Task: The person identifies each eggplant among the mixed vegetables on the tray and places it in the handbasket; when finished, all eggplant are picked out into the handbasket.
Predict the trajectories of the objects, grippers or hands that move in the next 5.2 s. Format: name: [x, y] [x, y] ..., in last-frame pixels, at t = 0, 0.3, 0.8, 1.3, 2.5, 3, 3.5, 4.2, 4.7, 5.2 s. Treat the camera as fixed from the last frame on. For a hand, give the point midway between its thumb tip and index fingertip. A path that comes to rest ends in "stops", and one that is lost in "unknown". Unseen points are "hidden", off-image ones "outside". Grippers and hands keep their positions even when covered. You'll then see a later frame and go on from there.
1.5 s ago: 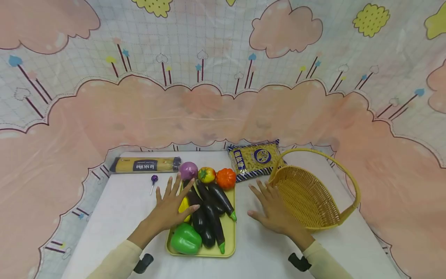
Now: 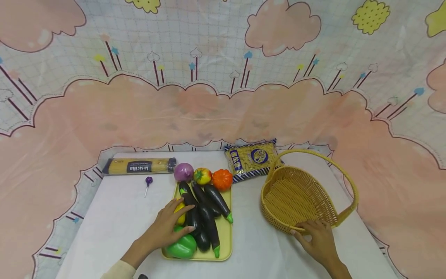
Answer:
small dark eggplant with green stem: [187, 195] [187, 195] [194, 195] [191, 198] [250, 178] [262, 179] [275, 186] [282, 192] [283, 193] [294, 211]
left hand: [190, 217] [192, 219] [196, 213] [190, 200] [247, 181] [260, 182] [271, 189] [279, 195] stops

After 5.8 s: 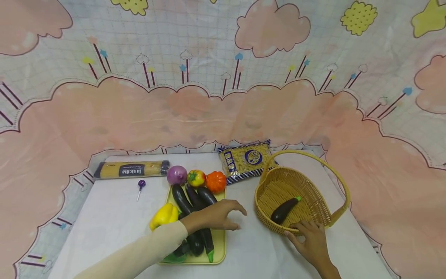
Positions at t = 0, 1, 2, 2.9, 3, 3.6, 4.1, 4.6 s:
long dark eggplant with green stem: [207, 239] [206, 231] [218, 218] [251, 190] [256, 189] [276, 197] [279, 199] [285, 203]
left hand: [239, 221] [200, 227] [210, 216] [242, 190] [247, 190] [266, 196] [269, 198] [270, 197]

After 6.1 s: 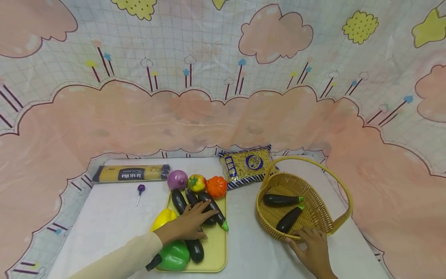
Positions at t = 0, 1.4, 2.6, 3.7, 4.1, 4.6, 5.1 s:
dark eggplant with pale purple tip: [192, 198] [193, 197] [232, 174] [279, 191] [275, 190] stops
left hand: [209, 223] [207, 218] [216, 164] [269, 188] [268, 194] [265, 194] [247, 200]

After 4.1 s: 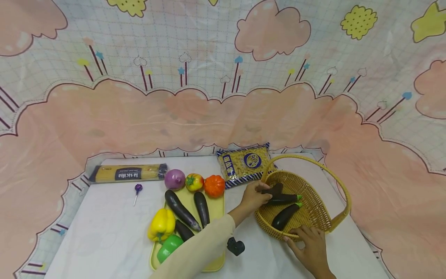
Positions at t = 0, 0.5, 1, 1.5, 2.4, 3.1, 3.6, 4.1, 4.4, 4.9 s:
dark eggplant with bright green stem: [202, 210] [202, 210] [202, 210] [202, 210] [202, 215] [222, 201] [255, 194] [279, 202] [280, 206] [284, 209]
left hand: [266, 193] [263, 193] [245, 200] [211, 197] [197, 210] [214, 200] [244, 193] [268, 201] [274, 204] [277, 205]

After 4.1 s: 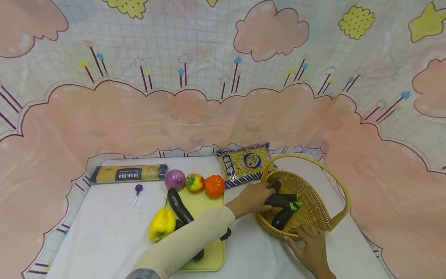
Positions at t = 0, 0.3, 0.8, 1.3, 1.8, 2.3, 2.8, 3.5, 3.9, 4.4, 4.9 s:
dark eggplant with bright green stem: [278, 201] [279, 205] [283, 208] [280, 212] stops
long dark eggplant with gray tip: [180, 207] [180, 207] [180, 207] [180, 207] [180, 207] [180, 207] [186, 208] [191, 205] [216, 195] [261, 191] [275, 194]
left hand: [268, 201] [274, 203] [277, 204] [264, 211] [216, 214] [183, 210] [181, 214] [189, 209] [212, 198] [255, 193] [270, 197]

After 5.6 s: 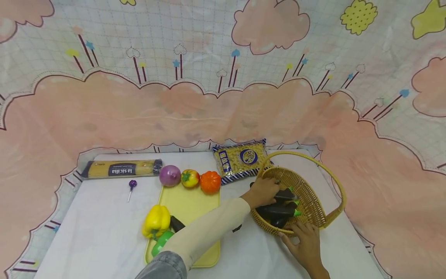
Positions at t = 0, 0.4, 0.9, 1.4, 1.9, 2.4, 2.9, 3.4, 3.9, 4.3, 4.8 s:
plump dark eggplant with green stem: [178, 226] [178, 226] [178, 226] [178, 226] [178, 226] [178, 226] [178, 226] [187, 236] [184, 229] [186, 219] [192, 198]
left hand: [273, 197] [271, 198] [266, 197] [245, 200] [215, 213] [205, 227] [199, 242] [187, 251] [186, 243] [192, 227] [194, 202]

